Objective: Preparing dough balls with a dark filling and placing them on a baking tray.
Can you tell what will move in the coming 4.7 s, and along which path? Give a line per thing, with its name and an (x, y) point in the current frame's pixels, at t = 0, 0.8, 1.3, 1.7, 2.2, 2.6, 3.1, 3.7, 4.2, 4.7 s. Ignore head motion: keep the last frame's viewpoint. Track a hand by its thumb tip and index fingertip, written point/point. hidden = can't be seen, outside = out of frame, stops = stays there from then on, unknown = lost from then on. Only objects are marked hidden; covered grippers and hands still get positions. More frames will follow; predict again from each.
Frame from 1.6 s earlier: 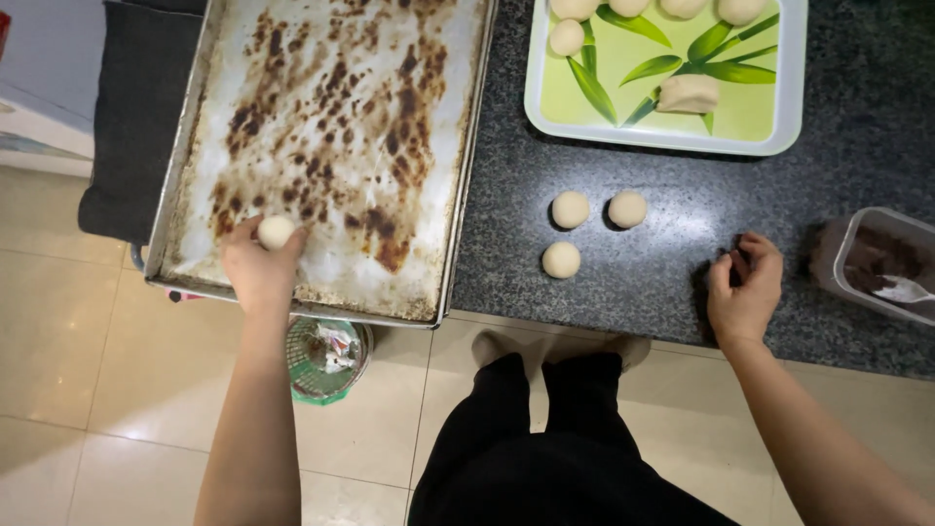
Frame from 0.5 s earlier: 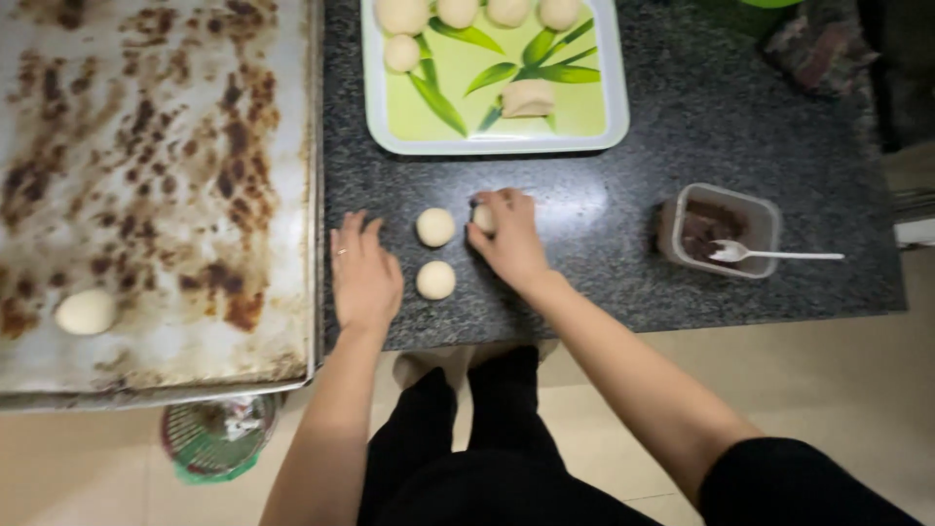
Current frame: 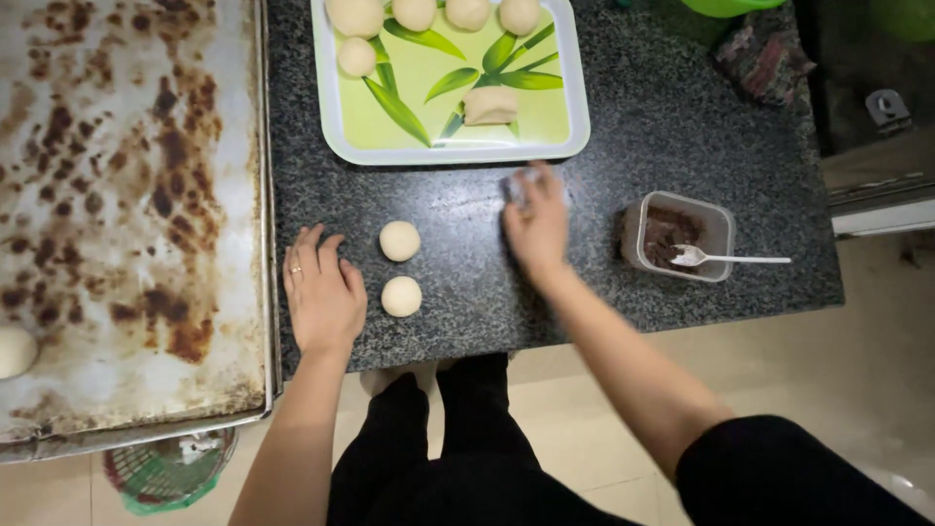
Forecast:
round dough ball: (520, 194) (517, 207) hidden hidden hidden hidden (490, 257) (491, 264) stops
left hand: (345, 263)/(341, 238) (355, 257)/(342, 238) (355, 256)/(342, 238) (357, 257)/(343, 238) (353, 253)/(338, 234) (350, 255)/(336, 236) (350, 256)/(337, 235) (348, 258)/(336, 237) (405, 280)/(399, 250) (520, 265)/(480, 249)
right hand: (511, 203)/(513, 175) (510, 214)/(509, 196) (493, 219)/(492, 209) (487, 221)/(481, 207) (483, 250)/(479, 235) (475, 227)/(468, 216) (477, 263)/(474, 234) (481, 303)/(504, 245) (553, 215)/(557, 188) (550, 219)/(553, 194)

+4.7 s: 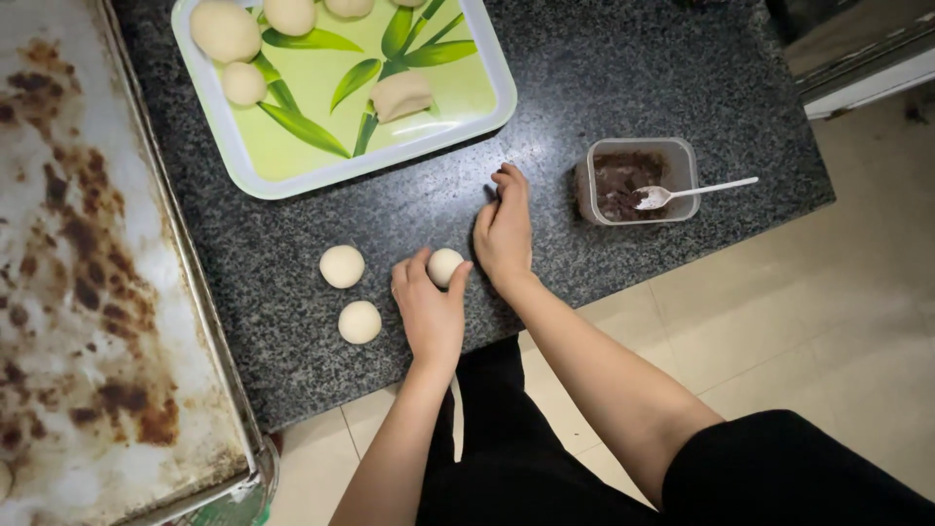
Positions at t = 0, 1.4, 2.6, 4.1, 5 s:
round dough ball: (446, 267) outside outside stops
round dough ball: (342, 266) (342, 266) (342, 266) hidden (443, 227)
left hand: (472, 263)/(429, 253) outside (293, 262)/(267, 239) stops
right hand: (495, 204)/(493, 177) (477, 200)/(482, 175) (339, 285)/(341, 231) (441, 215)/(433, 199) (424, 245)/(412, 227)

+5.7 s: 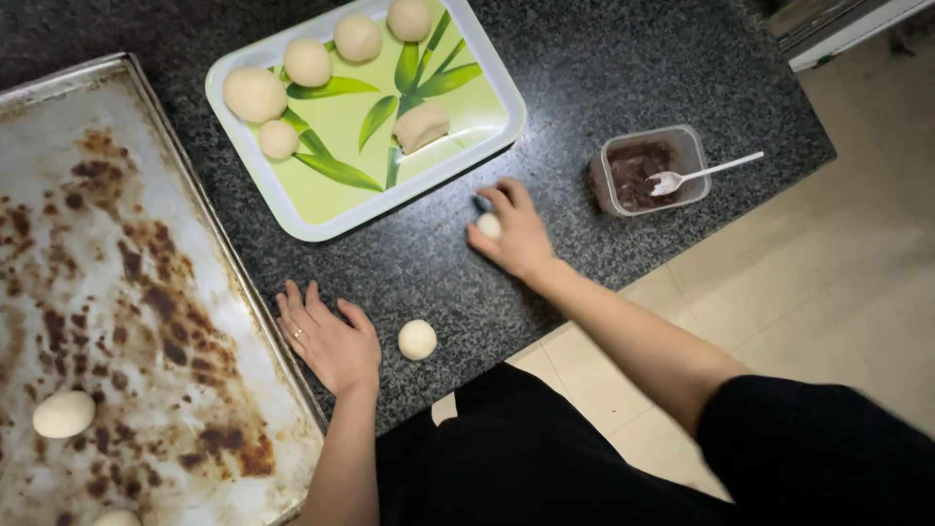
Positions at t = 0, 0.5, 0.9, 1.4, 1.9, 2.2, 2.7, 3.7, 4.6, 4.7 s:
round dough ball: (489, 225) (471, 231) (470, 267) (473, 268) (198, 241) (30, 285) (50, 284) (34, 283) stops
round dough ball: (418, 339) (418, 339) (418, 339) (418, 339) (418, 339) (418, 339) (418, 339) (485, 300) (508, 286) (511, 284)
left hand: (340, 302)/(313, 283) (340, 306)/(313, 286) (346, 305)/(326, 278) (501, 282)/(458, 257) (228, 249)/(180, 235) (70, 292)/outside (80, 297)/(29, 266) (423, 325)/(338, 267) (408, 295)/(336, 266) (404, 295)/(337, 270)
right hand: (470, 230)/(480, 191) (449, 232)/(461, 190) (497, 280)/(514, 221) (527, 235)/(531, 205) (480, 222)/(505, 197) (469, 214)/(496, 193) (470, 218)/(497, 197) (471, 307)/(468, 288) (469, 282)/(459, 272) (504, 305)/(498, 297)

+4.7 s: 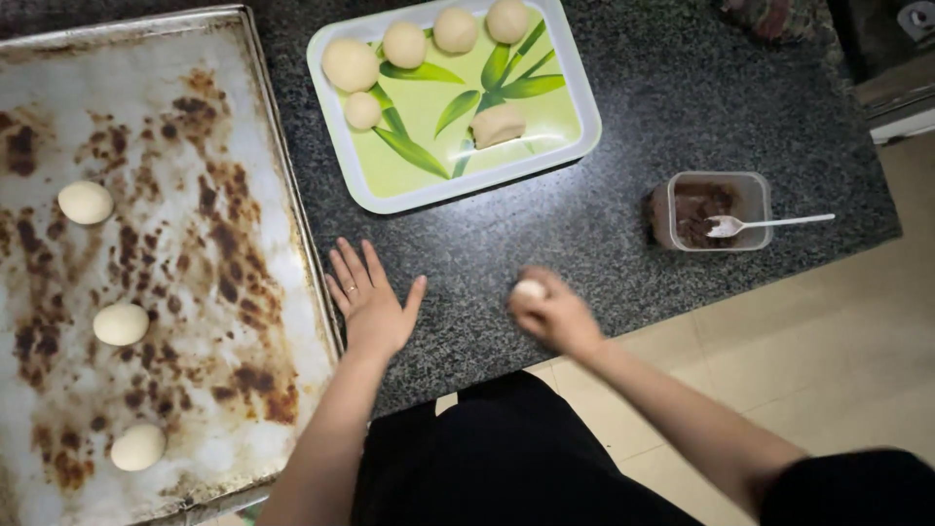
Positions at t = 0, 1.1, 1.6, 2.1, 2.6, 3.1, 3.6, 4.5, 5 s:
round dough ball: (85, 202) (85, 202) (85, 202) (85, 202) (85, 202) (85, 202) (85, 202) (85, 202) (108, 200)
round dough ball: (529, 292) hidden (503, 249) (502, 273) (340, 207) (59, 94) (77, 90) (28, 79) (28, 79)
left hand: (423, 282)/(365, 245) (414, 288)/(383, 253) (410, 284)/(381, 250) (496, 311)/(495, 250) (366, 227)/(320, 191) (100, 110)/(49, 83) (123, 114)/(75, 84) (108, 130)/(31, 91) (151, 211)/(98, 194)
right hand: (517, 313)/(513, 303) (501, 235)/(504, 210) (481, 255)/(509, 206) (565, 265)/(591, 226) (468, 206)/(506, 190) (460, 208)/(484, 194) stops

